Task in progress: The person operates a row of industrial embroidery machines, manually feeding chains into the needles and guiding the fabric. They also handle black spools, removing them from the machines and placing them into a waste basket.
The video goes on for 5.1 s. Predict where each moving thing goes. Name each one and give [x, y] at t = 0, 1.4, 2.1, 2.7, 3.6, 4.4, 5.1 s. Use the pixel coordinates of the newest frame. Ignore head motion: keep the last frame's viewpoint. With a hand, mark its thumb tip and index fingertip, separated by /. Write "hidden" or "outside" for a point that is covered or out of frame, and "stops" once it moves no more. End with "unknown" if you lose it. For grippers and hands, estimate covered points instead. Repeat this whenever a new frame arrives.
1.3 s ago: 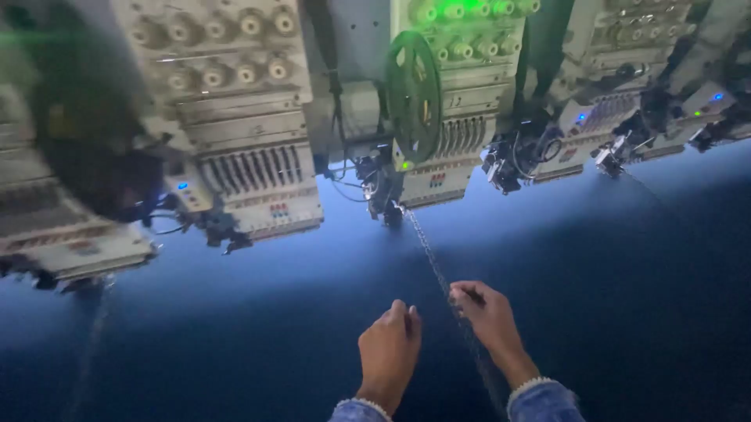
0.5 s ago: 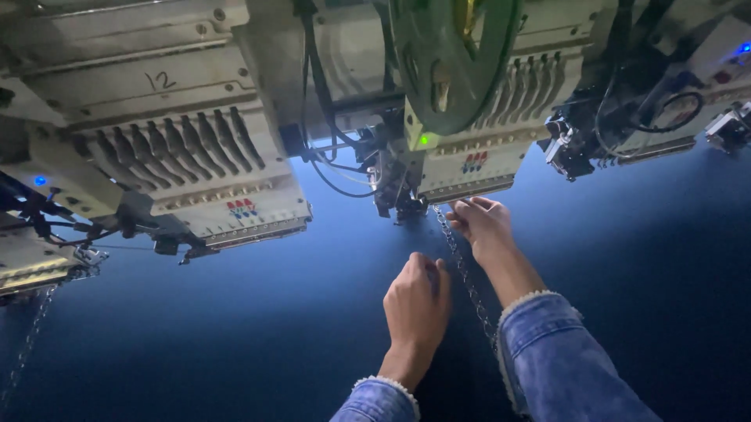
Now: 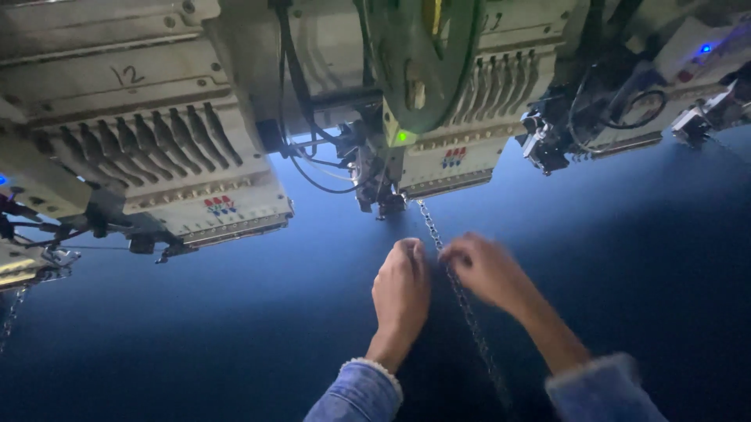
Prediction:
left hand: [416, 246]/[417, 248] [394, 302]/[409, 300] outside/[214, 413] outside/[162, 399] [175, 385]/[174, 346] [169, 371]/[176, 349] [168, 371]/[181, 347]
right hand: [448, 264]/[441, 262] [430, 193]/[441, 194] outside/[270, 412] outside/[255, 354] [239, 239]/[271, 226] [210, 248]/[210, 240] [258, 286]/[288, 243]

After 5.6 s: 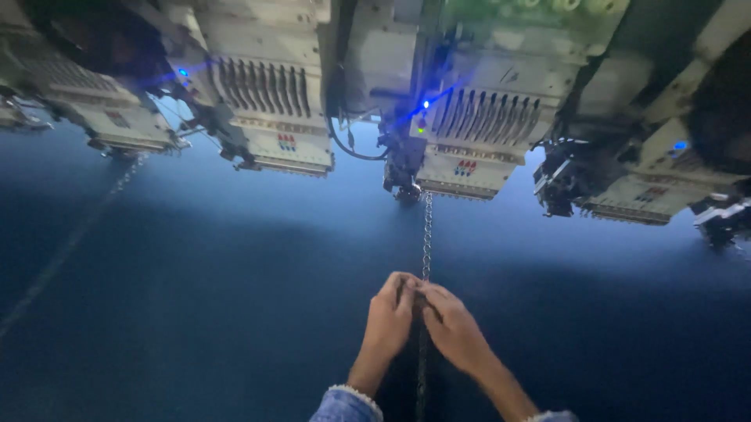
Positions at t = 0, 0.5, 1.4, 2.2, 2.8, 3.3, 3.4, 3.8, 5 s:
left hand: [410, 282]/[418, 284] outside unknown
right hand: [422, 302]/[409, 281] outside/[361, 413] outside outside unknown

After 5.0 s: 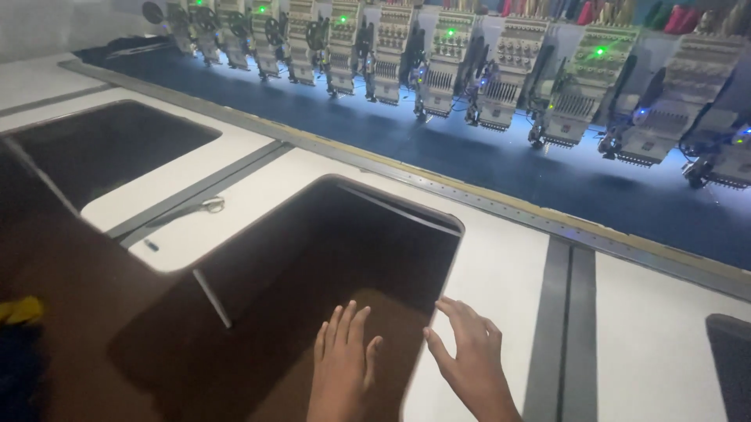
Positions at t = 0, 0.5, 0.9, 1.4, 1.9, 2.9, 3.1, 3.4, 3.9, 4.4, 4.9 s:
left hand: [377, 339]/[367, 311] [365, 228]/[364, 211] [390, 177]/[394, 168] [430, 150]/[434, 145] [472, 164]/[472, 159] [536, 171]/[527, 162] [537, 171]/[526, 161] [532, 166]/[521, 155] stops
right hand: [429, 332]/[436, 308] [393, 231]/[404, 220] [407, 198]/[417, 190] [437, 160]/[447, 161] [481, 166]/[489, 170] [538, 173]/[542, 167] [538, 171]/[541, 165] [540, 164]/[540, 160] [552, 153]/[562, 161] [551, 157]/[555, 159] [554, 155]/[554, 154]

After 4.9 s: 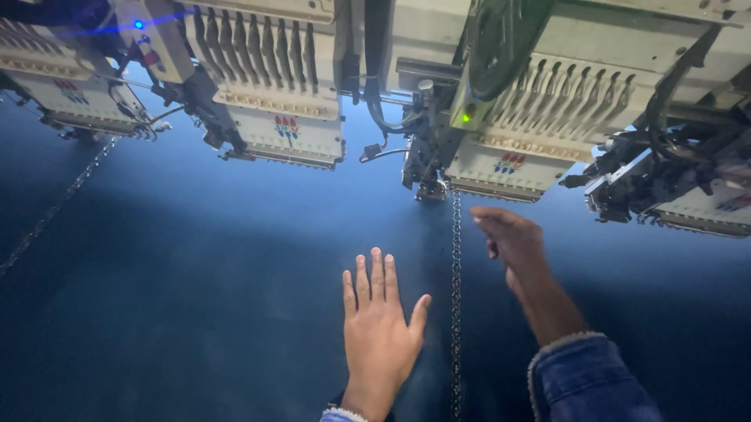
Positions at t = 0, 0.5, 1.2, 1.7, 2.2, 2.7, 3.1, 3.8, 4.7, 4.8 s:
left hand: [427, 296]/[387, 254] [427, 295]/[392, 254] [563, 365]/[523, 314] [597, 361]/[562, 301] [654, 366]/[629, 310] [629, 356]/[607, 306] [514, 409]/[490, 360] outside unknown
right hand: [475, 219]/[473, 212] [517, 230]/[502, 222] [581, 360]/[577, 320] [632, 350]/[653, 318] [659, 299]/[651, 281] [628, 317]/[643, 290] outside outside unknown

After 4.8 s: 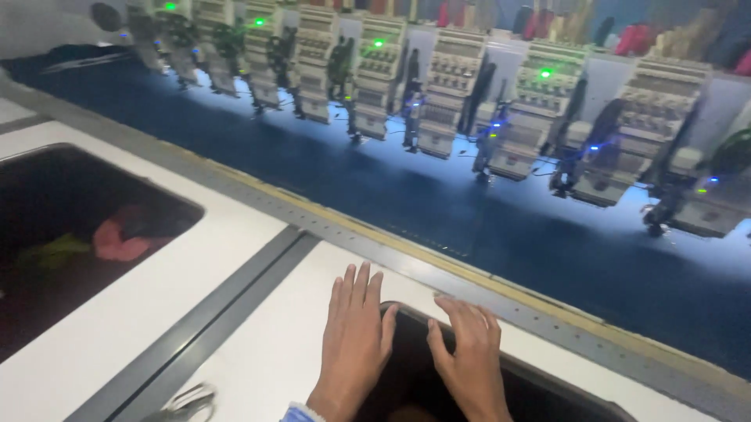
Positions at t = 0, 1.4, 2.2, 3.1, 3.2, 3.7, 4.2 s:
left hand: [393, 306]/[377, 273] [30, 318]/[12, 282] [75, 223]/[80, 198] [209, 181]/[213, 165] [229, 183]/[233, 166] [303, 209]/[312, 198] [394, 201]/[398, 192]
right hand: [432, 324]/[433, 301] [127, 313]/[169, 271] [126, 261]/[168, 233] [237, 207]/[262, 196] [252, 207]/[274, 196] [316, 222]/[337, 218] [417, 202]/[421, 200]

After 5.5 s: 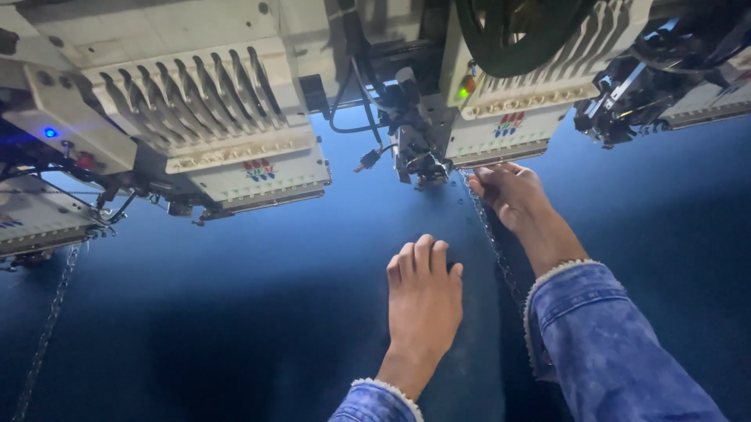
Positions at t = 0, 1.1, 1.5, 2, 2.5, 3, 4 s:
left hand: [463, 273]/[443, 248] [472, 244]/[495, 241] [454, 289]/[473, 283] [430, 306]/[445, 298] [329, 335]/[337, 318] [271, 235]/[272, 236] [275, 203]/[274, 209]
right hand: [478, 171]/[493, 166] [525, 270]/[488, 270] [490, 159]/[477, 157] [489, 188]/[487, 190] [398, 299]/[383, 285] [329, 251]/[315, 240] [329, 264]/[310, 254]

